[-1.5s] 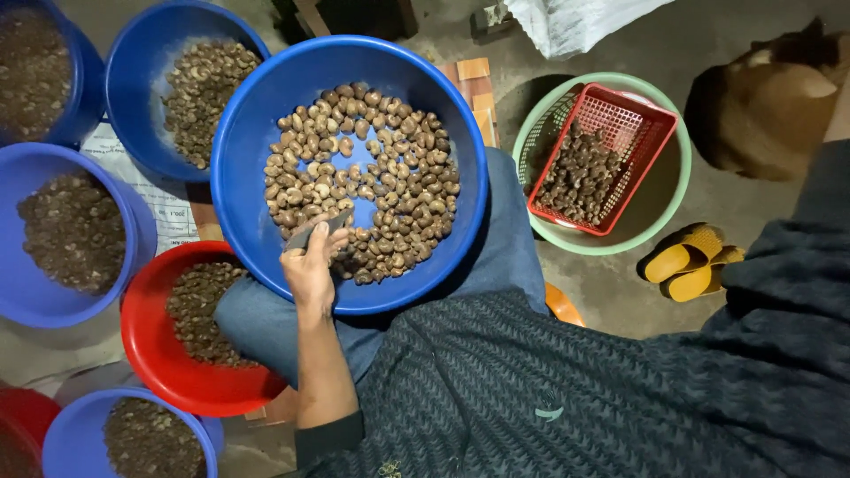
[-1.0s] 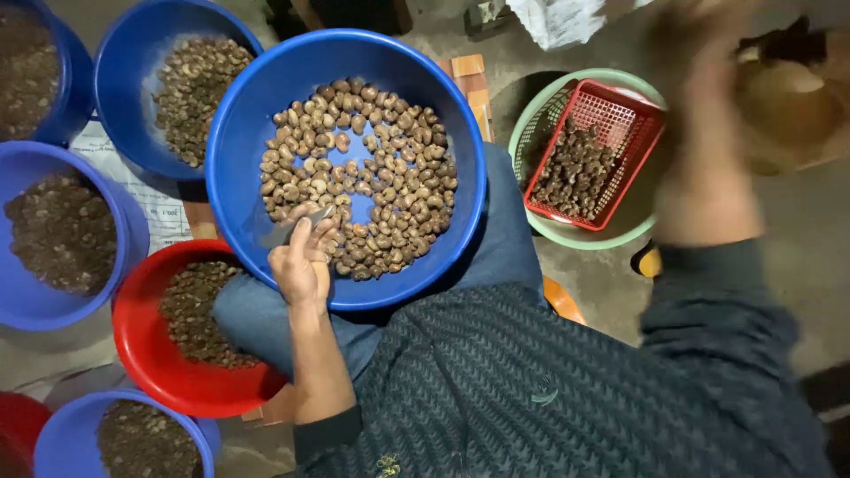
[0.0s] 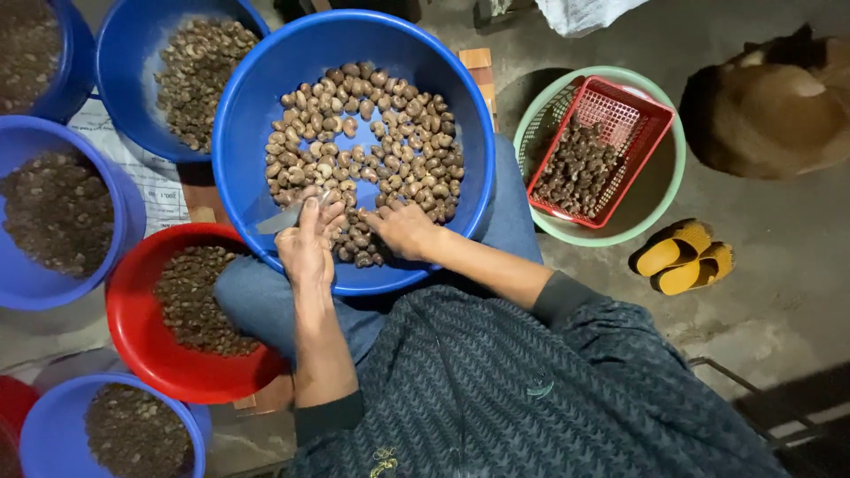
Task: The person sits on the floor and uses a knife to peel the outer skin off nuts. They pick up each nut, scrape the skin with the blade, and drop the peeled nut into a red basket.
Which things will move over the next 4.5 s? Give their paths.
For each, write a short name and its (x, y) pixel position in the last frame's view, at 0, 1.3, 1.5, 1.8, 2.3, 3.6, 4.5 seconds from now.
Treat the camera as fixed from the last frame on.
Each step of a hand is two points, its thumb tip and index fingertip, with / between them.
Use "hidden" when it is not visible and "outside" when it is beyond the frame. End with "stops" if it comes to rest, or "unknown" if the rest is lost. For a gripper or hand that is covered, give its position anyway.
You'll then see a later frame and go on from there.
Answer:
small knife: (290, 218) (305, 217) stops
brown nut: hidden (340, 204) (341, 201) (343, 202) (417, 161) hidden hidden
left hand: (309, 198)/(327, 211) (324, 197)/(327, 192) (325, 197)/(330, 187) (328, 199)/(332, 191) (319, 201)/(326, 195) (312, 191)/(334, 204) (321, 195)/(325, 195)
right hand: (385, 234)/(371, 218) (352, 205)/(343, 184) (350, 201)/(345, 183) (352, 199)/(349, 184) (412, 155)/(413, 146) (365, 228)/(358, 221) (347, 196)/(347, 178)

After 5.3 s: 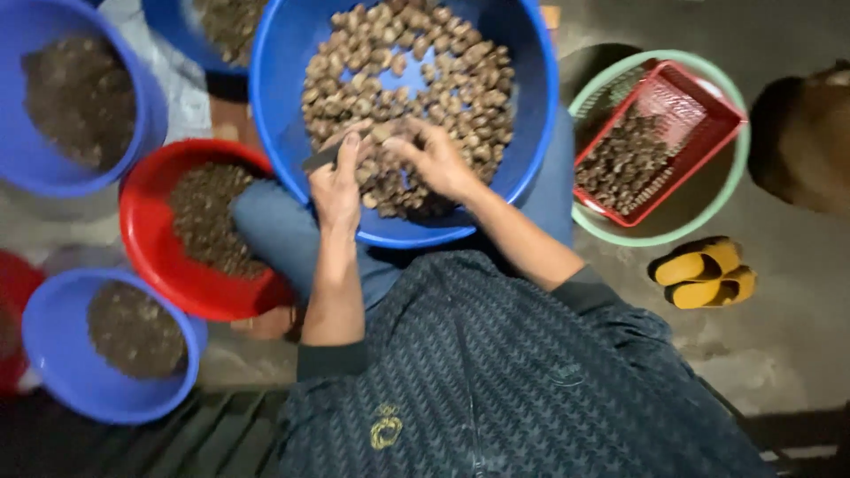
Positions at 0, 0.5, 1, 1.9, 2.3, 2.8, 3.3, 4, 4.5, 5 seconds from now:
small knife: (332, 154) (333, 153) (326, 142) (298, 162) (312, 155) (338, 153) (327, 154) (330, 154) (332, 155) (336, 159)
brown nut: (380, 135) (397, 131) hidden hidden hidden hidden hidden hidden hidden hidden
left hand: (358, 125)/(363, 125) (351, 139)/(357, 125) (349, 128)/(357, 123) (312, 117)/(343, 125) (325, 114)/(350, 125) (365, 118)/(374, 136) (359, 125)/(368, 132) (358, 138)/(357, 133) (360, 135)/(361, 128) (366, 135)/(368, 127)
right hand: (387, 142)/(387, 135) (413, 129)/(406, 118) (653, 133)/(660, 137) (353, 158)/(351, 160) (372, 143)/(382, 114) (383, 133)/(383, 112) (377, 146)/(385, 127) (374, 153)/(390, 128) (378, 145)/(392, 131) (385, 128)/(374, 137)

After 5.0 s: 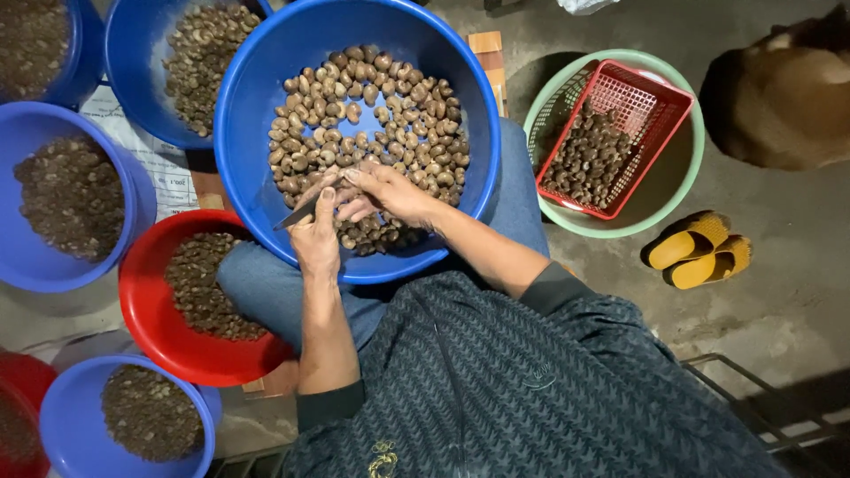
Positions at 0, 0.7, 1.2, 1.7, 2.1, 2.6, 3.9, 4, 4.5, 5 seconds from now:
small knife: (304, 210) (302, 210) (297, 203) (291, 206) (275, 214) (281, 208) (299, 206) stops
left hand: (328, 183)/(330, 175) (322, 185)/(330, 186) (314, 173)/(342, 191) (301, 175)/(334, 194) (272, 183)/(305, 180) (284, 182)/(311, 178) (314, 191)/(323, 180) (316, 191)/(323, 181) (316, 183)/(329, 186) (308, 166)/(335, 193)
right hand: (348, 172)/(342, 181) (359, 170)/(352, 169) (585, 125)/(587, 127) (516, 110)/(517, 92) (347, 213)/(332, 200) (342, 235)/(341, 233) (343, 187)/(340, 179) (342, 179)/(340, 173) (340, 181)/(338, 168) (340, 185)/(338, 182)

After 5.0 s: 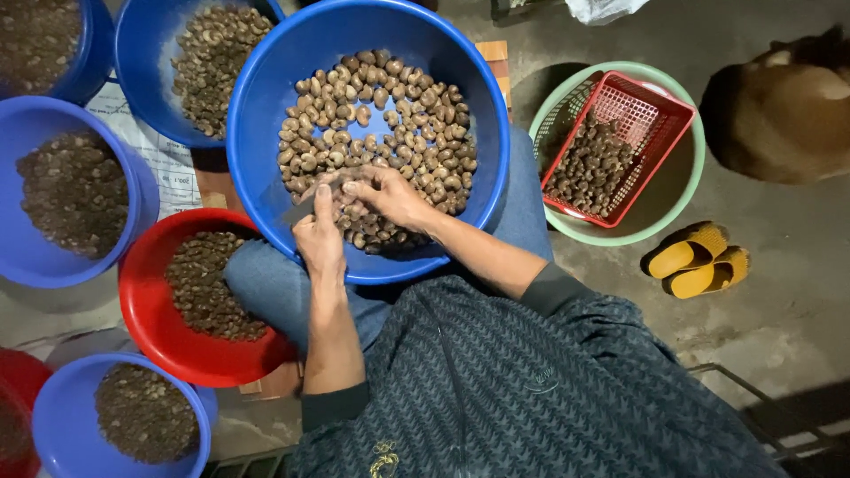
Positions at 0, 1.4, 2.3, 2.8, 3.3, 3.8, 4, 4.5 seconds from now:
small knife: (307, 207) (303, 206) (286, 208) (269, 219) (284, 208) (285, 210) (287, 214) (297, 212)
left hand: (320, 167)/(344, 194) (320, 193)/(325, 177) (302, 195)/(312, 182) (280, 202)/(282, 186) (294, 183)/(306, 179) (294, 175)/(324, 182) (296, 176)/(321, 183) (308, 177)/(323, 182)
right hand: (348, 186)/(346, 184) (346, 184)/(345, 173) (607, 150)/(626, 139) (413, 154)/(396, 137) (331, 213)/(332, 217) (341, 223)/(341, 216) (334, 198)/(343, 193) (337, 184)/(340, 178)

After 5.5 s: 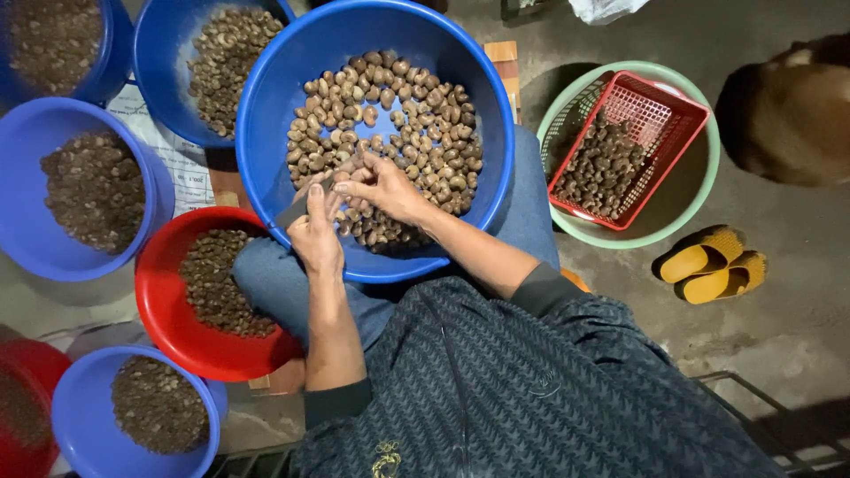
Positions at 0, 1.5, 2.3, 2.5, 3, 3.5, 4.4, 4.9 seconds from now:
small knife: (300, 207) (301, 205) (296, 205) (286, 211) (271, 219) (287, 216) (290, 210) (292, 210)
left hand: (311, 174)/(337, 220) (312, 173)/(341, 198) (308, 193)/(314, 183) (293, 196)/(301, 180) (277, 200)/(280, 181) (288, 187)/(316, 184) (295, 180)/(326, 185) (297, 179)/(329, 186)
right hand: (341, 187)/(345, 171) (344, 179)/(343, 163) (637, 138)/(637, 129) (634, 131)/(653, 116) (358, 193)/(333, 176) (360, 188)/(357, 185) (375, 189)/(377, 187) (377, 199)/(371, 197)

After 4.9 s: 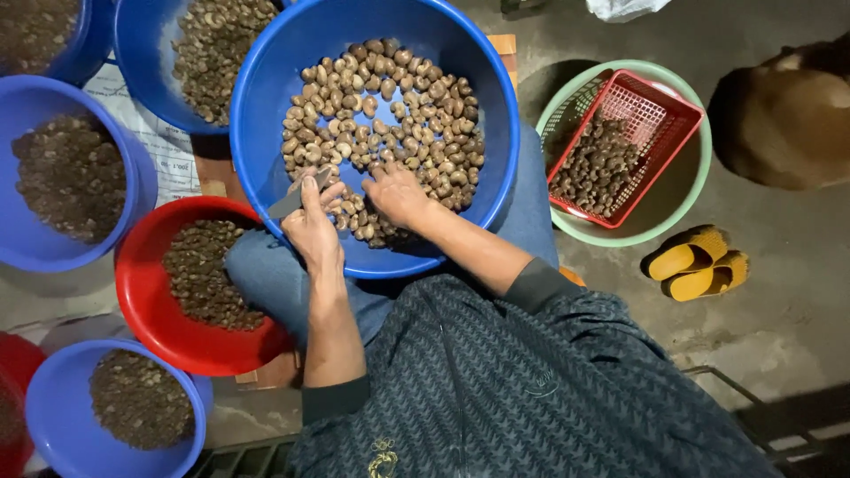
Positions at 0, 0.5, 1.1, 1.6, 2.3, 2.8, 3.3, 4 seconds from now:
small knife: (296, 198) (302, 197) (303, 195) (308, 198) (305, 200) (308, 199) (316, 195) (303, 200)
left hand: (303, 165)/(335, 173) (312, 162)/(335, 175) (319, 168)/(332, 171) (319, 160)/(342, 177) (320, 176)/(326, 169) (320, 163)/(335, 172) (332, 172)/(338, 170) (315, 163)/(339, 183)
right hand: (378, 189)/(372, 187) (350, 183)/(357, 159) (348, 171)/(339, 154) (347, 183)/(351, 180) (351, 173)/(344, 173) (349, 182)/(346, 166) (350, 181)/(348, 161) (346, 177)/(336, 158)

